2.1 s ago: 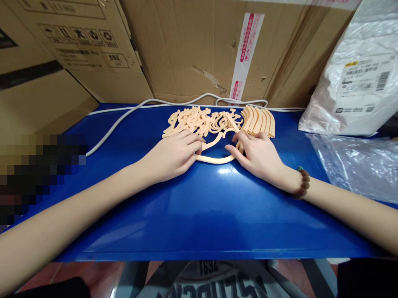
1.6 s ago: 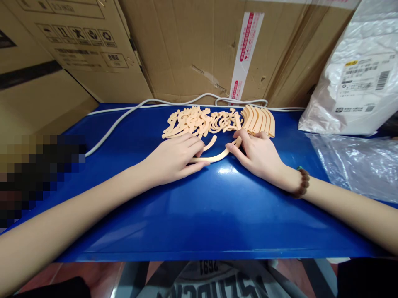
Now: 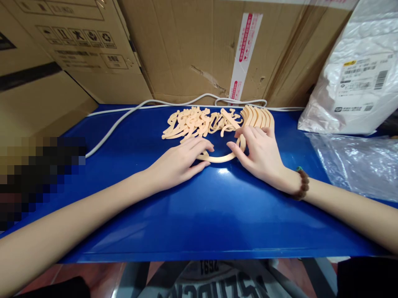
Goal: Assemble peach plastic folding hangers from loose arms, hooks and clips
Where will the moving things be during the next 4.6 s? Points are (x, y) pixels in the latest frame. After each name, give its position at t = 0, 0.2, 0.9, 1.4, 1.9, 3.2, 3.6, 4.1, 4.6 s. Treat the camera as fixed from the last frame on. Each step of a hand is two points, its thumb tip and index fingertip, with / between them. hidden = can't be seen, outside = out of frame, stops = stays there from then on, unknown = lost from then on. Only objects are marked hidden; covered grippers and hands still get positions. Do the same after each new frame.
peach folding hanger assembly: (221, 156) (221, 157) (219, 154) (206, 171) (203, 161) (202, 162) (205, 162) (209, 161) (208, 161)
left hand: (208, 161)/(214, 154) (208, 161)/(214, 153) (209, 159)/(213, 153) (209, 167)/(205, 158) (202, 154)/(207, 153) (204, 152)/(208, 152) (213, 166)/(217, 158) (214, 175)/(217, 165) (216, 173)/(217, 164)
right hand: (229, 143)/(234, 139) (230, 143)/(233, 140) (228, 151)/(227, 154) (217, 193)/(216, 183) (225, 161)/(225, 156) (271, 104)/(269, 113) (262, 109)/(261, 112) (226, 109)/(225, 112) (204, 119)/(202, 110)

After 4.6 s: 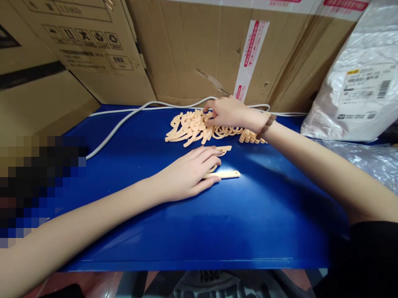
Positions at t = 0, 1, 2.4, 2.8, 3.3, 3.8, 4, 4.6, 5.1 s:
peach folding hanger assembly: (212, 166) (221, 166) (218, 165) (218, 165) (220, 159) stops
small peach plastic clip: hidden (204, 119) (248, 155) (246, 166) (246, 157) (249, 161) (249, 163) (245, 168) (251, 160)
left hand: (220, 178)/(221, 169) (230, 176)/(227, 172) (227, 179)/(221, 170) (225, 178)/(228, 170) (225, 170)/(227, 168) (225, 172)/(228, 168) (227, 173)/(228, 169) (226, 168)/(226, 168) (225, 169)/(225, 168)
right hand: (208, 123)/(205, 114) (207, 121)/(198, 115) (254, 160)/(244, 153) (242, 170)/(242, 166) (247, 158)/(251, 166) (245, 167)/(246, 170) (243, 168)/(245, 172) (242, 173)/(247, 176) (244, 165)/(245, 165)

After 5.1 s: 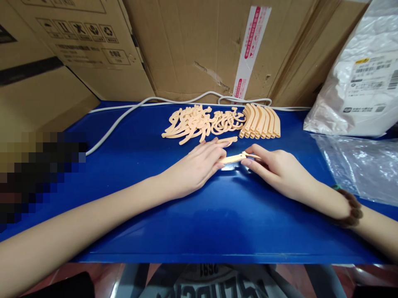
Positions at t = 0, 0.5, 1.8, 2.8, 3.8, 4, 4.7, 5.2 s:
peach folding hanger assembly: (221, 154) (222, 155) (224, 159) (225, 160) (227, 163) (227, 164) (221, 176) (220, 173)
small peach plastic clip: (251, 156) (250, 157) (249, 167) (251, 169) (250, 174) (250, 175) (258, 196) (248, 173)
left hand: (223, 164)/(224, 164) (224, 165)/(224, 164) (224, 170)/(229, 167) (225, 172)/(228, 171) (225, 173)/(227, 174) (226, 176)/(227, 175) (223, 168)/(229, 159) (223, 165)/(228, 156)
right hand: (243, 161)/(245, 160) (242, 162)/(248, 169) (246, 168)/(253, 165) (246, 171)/(252, 169) (244, 174)/(252, 170) (244, 177)/(253, 173) (251, 227)/(253, 193) (247, 215)/(251, 174)

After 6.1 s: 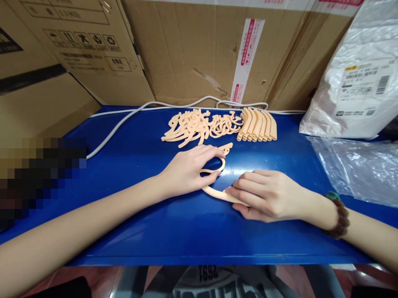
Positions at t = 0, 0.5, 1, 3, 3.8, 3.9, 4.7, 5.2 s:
peach folding hanger assembly: (218, 178) (219, 171) (224, 173) (189, 148) (189, 147) stops
small peach plastic clip: (223, 181) (224, 170) (230, 175) hidden hidden hidden hidden hidden
left hand: (218, 169)/(225, 159) (215, 169)/(226, 161) (208, 168)/(227, 161) (177, 152)/(191, 141) (174, 152)/(191, 136) (174, 151)/(190, 135) (212, 173)/(221, 164) (182, 149)/(189, 141)
right hand: (236, 205)/(230, 193) (240, 177)/(230, 172) (248, 163)/(237, 162) (235, 190)/(226, 173) (235, 190)/(226, 173) (236, 190)/(225, 174) (236, 189)/(225, 174) (277, 126)/(275, 123)

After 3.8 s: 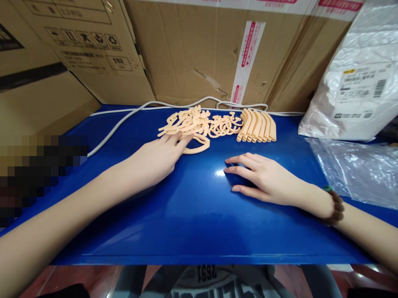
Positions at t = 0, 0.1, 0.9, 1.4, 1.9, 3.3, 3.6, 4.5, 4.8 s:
curved peach hanger arm: (273, 126) (273, 126) (273, 126) (273, 126) (273, 126) (273, 126) (277, 125) (240, 171) (243, 174)
curved peach hanger arm: (268, 126) (268, 126) (268, 126) (268, 126) (268, 126) (268, 126) (274, 125) (238, 166) (241, 168)
left hand: (174, 152)/(191, 136) (174, 151)/(190, 135) (212, 173)/(220, 164) (182, 149)/(190, 141) (162, 147)/(174, 138) (234, 172)/(237, 155) (233, 175)/(239, 152) (224, 173)/(219, 168) (221, 171)/(217, 168)
right hand: (235, 190)/(225, 174) (235, 190)/(225, 174) (235, 189)/(225, 174) (276, 127)/(274, 125) (278, 130)/(277, 127) (266, 120)/(274, 114) (271, 117)/(279, 112) (237, 173)/(233, 165) (243, 130)/(244, 131)

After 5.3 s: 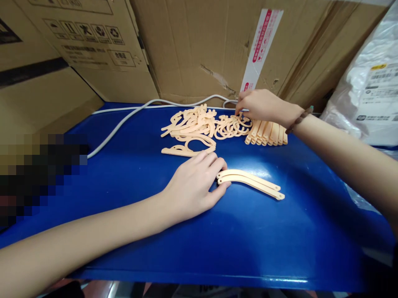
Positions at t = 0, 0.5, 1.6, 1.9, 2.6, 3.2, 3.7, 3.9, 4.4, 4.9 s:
curved peach hanger arm: (251, 184) (251, 184) (262, 192) (279, 185) (222, 192) (213, 181) (207, 173) (208, 170) (203, 171) (204, 172)
curved peach hanger arm: (250, 176) (257, 181) stops
peach plastic hanger hook: (244, 118) (244, 113) (255, 144) (256, 144) (255, 145) (255, 146) (258, 147) (259, 147) (254, 149) (255, 144)
left hand: (228, 180)/(223, 175) (231, 186)/(230, 167) (235, 184)/(228, 182) (234, 164)/(230, 166) (226, 147)/(226, 149) (229, 162)/(218, 178) (232, 174)/(221, 180) (231, 171)/(221, 174) (225, 169)/(218, 169) (223, 173)/(214, 178)
right hand: (244, 111)/(238, 115) (245, 102)/(242, 105) (246, 151)/(244, 143) (247, 152)/(245, 143) (246, 154)/(243, 139) (246, 155)/(243, 135) (252, 154)/(250, 136) (250, 153)/(250, 150) (247, 155)/(248, 151) (251, 149)/(247, 141)

